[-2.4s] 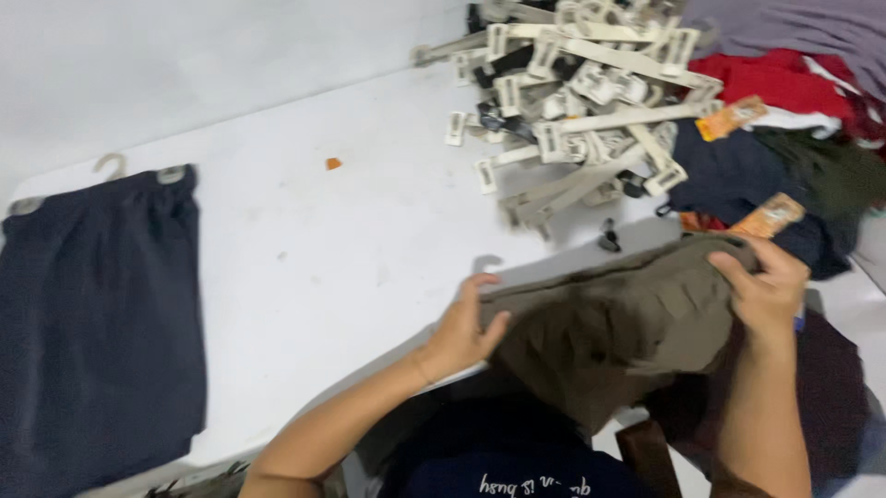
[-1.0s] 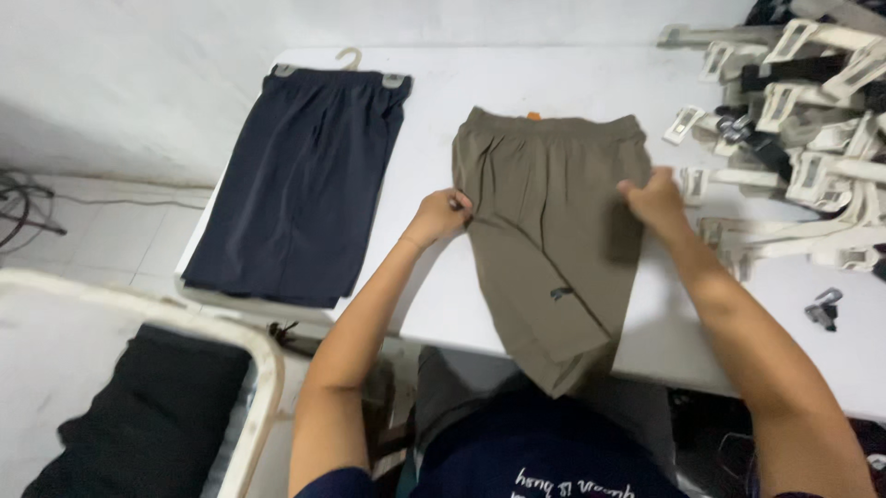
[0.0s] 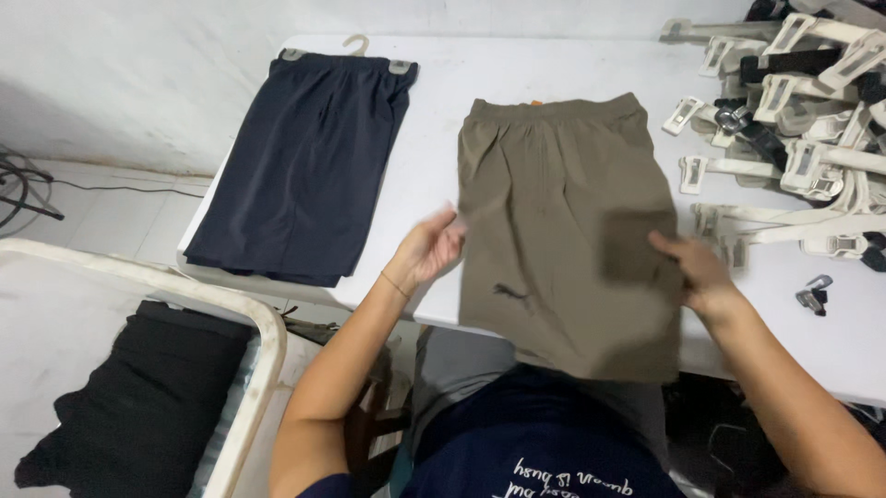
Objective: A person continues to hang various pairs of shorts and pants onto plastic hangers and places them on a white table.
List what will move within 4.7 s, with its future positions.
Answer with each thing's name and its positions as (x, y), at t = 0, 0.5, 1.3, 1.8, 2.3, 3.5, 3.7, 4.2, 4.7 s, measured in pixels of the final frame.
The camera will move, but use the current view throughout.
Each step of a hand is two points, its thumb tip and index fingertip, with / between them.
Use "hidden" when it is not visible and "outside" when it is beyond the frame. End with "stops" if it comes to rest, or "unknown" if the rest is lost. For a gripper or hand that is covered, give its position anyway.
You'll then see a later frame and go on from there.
olive green shorts: (568, 232) (581, 216) (558, 241) (554, 253) (547, 239) (560, 212) stops
left hand: (459, 216)/(462, 220) (475, 212)/(526, 220) (512, 242)/(493, 216) (540, 182)/(524, 153) (539, 169)/(525, 150) (856, 196)/outside (832, 213)/(856, 161) outside outside
right hand: (630, 238)/(640, 241) (635, 238)/(631, 222) (598, 234)/(613, 203) (547, 173)/(565, 146) (608, 252)/(597, 228) outside outside outside outside

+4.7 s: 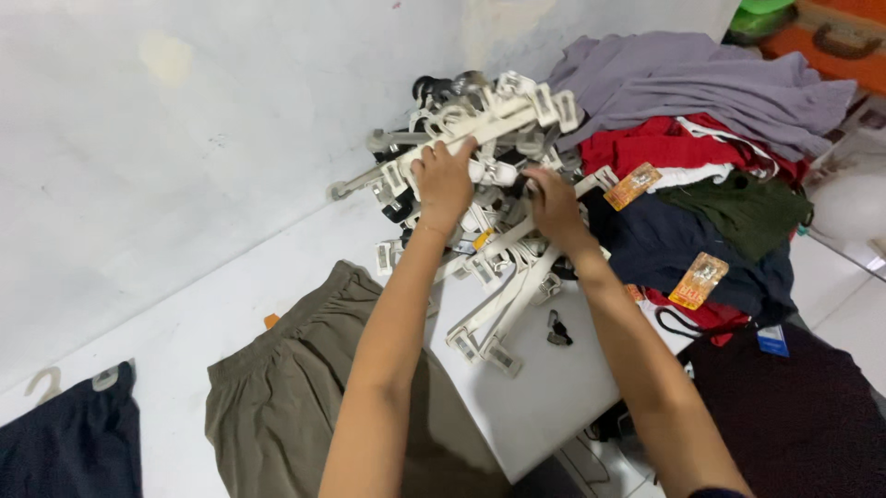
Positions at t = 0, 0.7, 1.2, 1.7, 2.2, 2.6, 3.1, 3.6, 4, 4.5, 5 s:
olive green shorts: (330, 408) (330, 408) (330, 408) (330, 408) (330, 408) (330, 408) (330, 408) (330, 408) (311, 419) (320, 432) (323, 445)
translucent gray clip hanger: hidden (519, 188) (525, 133) (383, 207) (295, 317) (303, 324) (293, 326) (288, 325) (277, 321) (268, 319) (258, 313)
white plastic clip hanger: (468, 138) (480, 136) (450, 144) stops
left hand: (465, 171)/(474, 148) (491, 179)/(490, 166) (457, 162)/(467, 153) (320, 254)/(318, 237) (227, 362)/(224, 344) (252, 371)/(239, 350) (251, 374)/(236, 355) (233, 368)/(226, 354) (192, 373)/(150, 378) (203, 379)/(194, 370) (197, 406)/(198, 397)
right hand: (536, 192)/(522, 172) (520, 171)/(507, 166) (485, 140)/(470, 122) (349, 238)/(331, 210) (233, 363)/(237, 344) (246, 361)/(260, 349) (242, 360)/(261, 357) (232, 370)/(219, 349) (223, 367)/(202, 338) (220, 376)/(201, 339) (223, 376)/(204, 341)

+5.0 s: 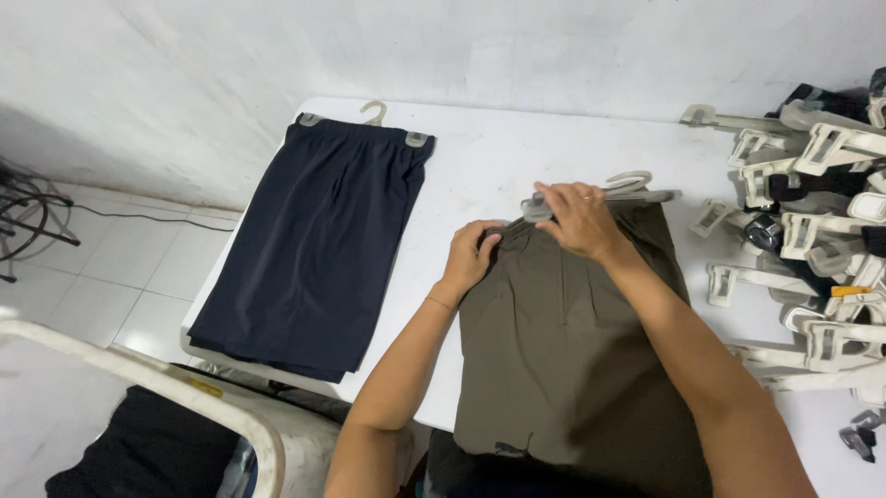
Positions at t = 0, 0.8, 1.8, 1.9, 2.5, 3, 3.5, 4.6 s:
translucent gray clip hanger: (604, 198) (563, 201) (571, 209) (571, 210) (574, 220) (571, 225) (571, 227) (565, 208)
left hand: (499, 232)/(502, 225) (490, 228)/(485, 228) (497, 235)/(483, 232) (495, 232)/(486, 234) (499, 227)/(481, 226) (495, 224)/(480, 227) (498, 218)/(500, 215) (494, 222)/(488, 214)
right hand: (534, 225)/(540, 186) (505, 241)/(507, 207) (514, 232)/(507, 203) (511, 235)/(506, 203) (507, 234)/(509, 200) (503, 225)/(506, 206) (503, 229)/(507, 202) (596, 233)/(620, 230)

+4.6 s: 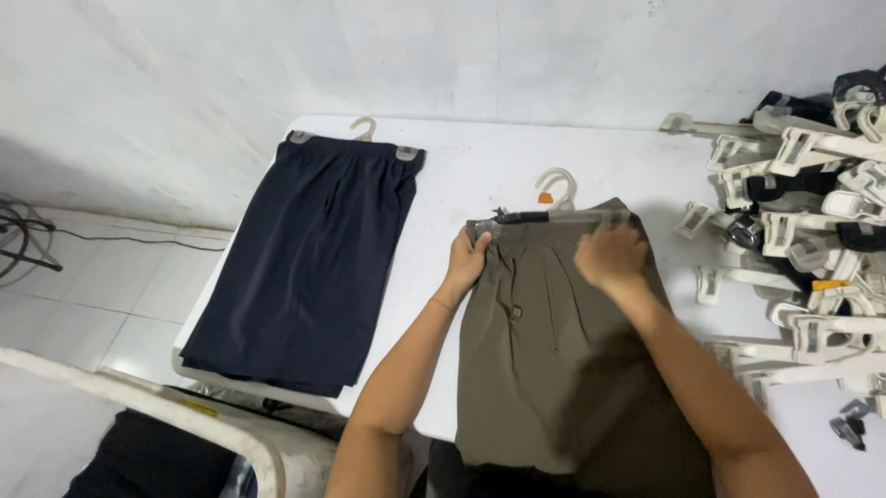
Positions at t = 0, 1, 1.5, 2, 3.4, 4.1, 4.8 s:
translucent gray clip hanger: (554, 216) (561, 230) stops
small metal spring clip: (515, 314) (515, 314) (494, 241) hidden hidden hidden hidden
left hand: (485, 231)/(479, 224) (495, 242)/(491, 227) (497, 249)/(495, 230) (498, 252)/(497, 236) stops
right hand: (585, 239)/(607, 235) (523, 325)/(515, 305) (500, 250)/(503, 228) (504, 247)/(505, 239) (495, 239)/(490, 238) stops

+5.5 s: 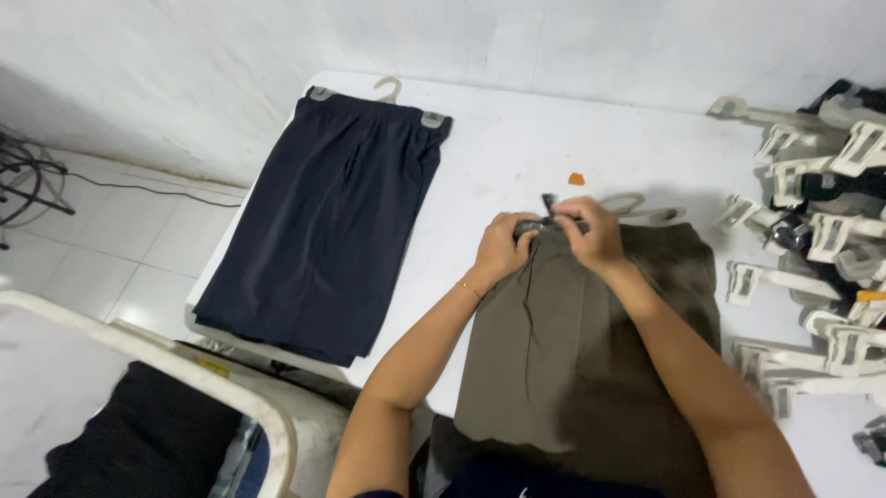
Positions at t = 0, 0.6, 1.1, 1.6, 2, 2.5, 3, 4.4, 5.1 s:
right hand: (556, 212)/(553, 207) (542, 221)/(535, 221) (541, 220)/(539, 219) (544, 223)/(544, 223) (537, 219)/(534, 220) (532, 233)/(532, 207) (533, 233)/(527, 203) (524, 228)/(535, 209) (540, 236)/(548, 205)

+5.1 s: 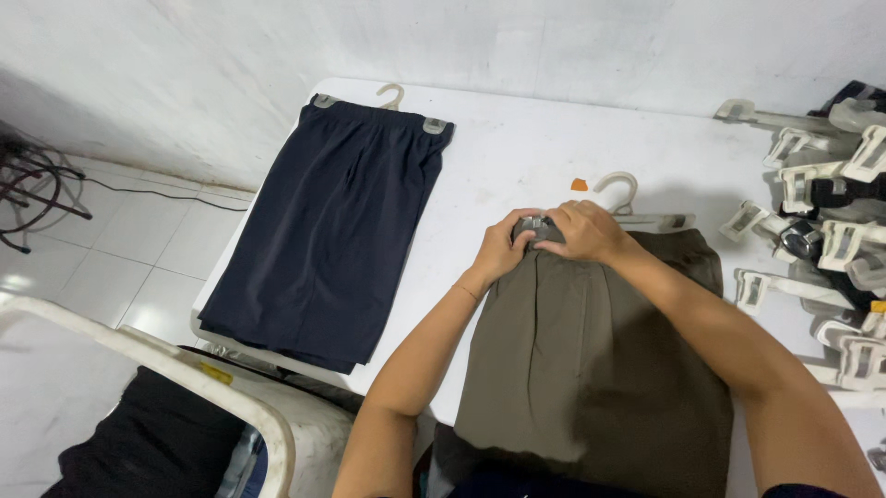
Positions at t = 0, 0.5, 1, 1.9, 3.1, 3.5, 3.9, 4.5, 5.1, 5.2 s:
translucent gray clip hanger: (612, 221) (612, 225) (615, 223) (619, 227) (599, 234) (601, 237) (601, 236) (594, 230) (601, 236) (600, 235)
left hand: (533, 233)/(537, 212) (540, 239)/(539, 213) (530, 244)/(538, 215) (527, 238)/(540, 215) (644, 249)/(655, 240) (658, 276)/(676, 240) (665, 276)/(669, 246) (669, 247)/(659, 224) (666, 272)/(669, 239) (664, 269)/(669, 234)
right hand: (540, 245)/(547, 214) (542, 243)/(549, 218) (541, 244)/(550, 218) (542, 241)/(550, 218) (665, 261)/(676, 242) (696, 247)/(704, 234) (689, 264)/(694, 264) (682, 261)/(687, 255) (696, 247)/(699, 251) (695, 247)/(699, 249)

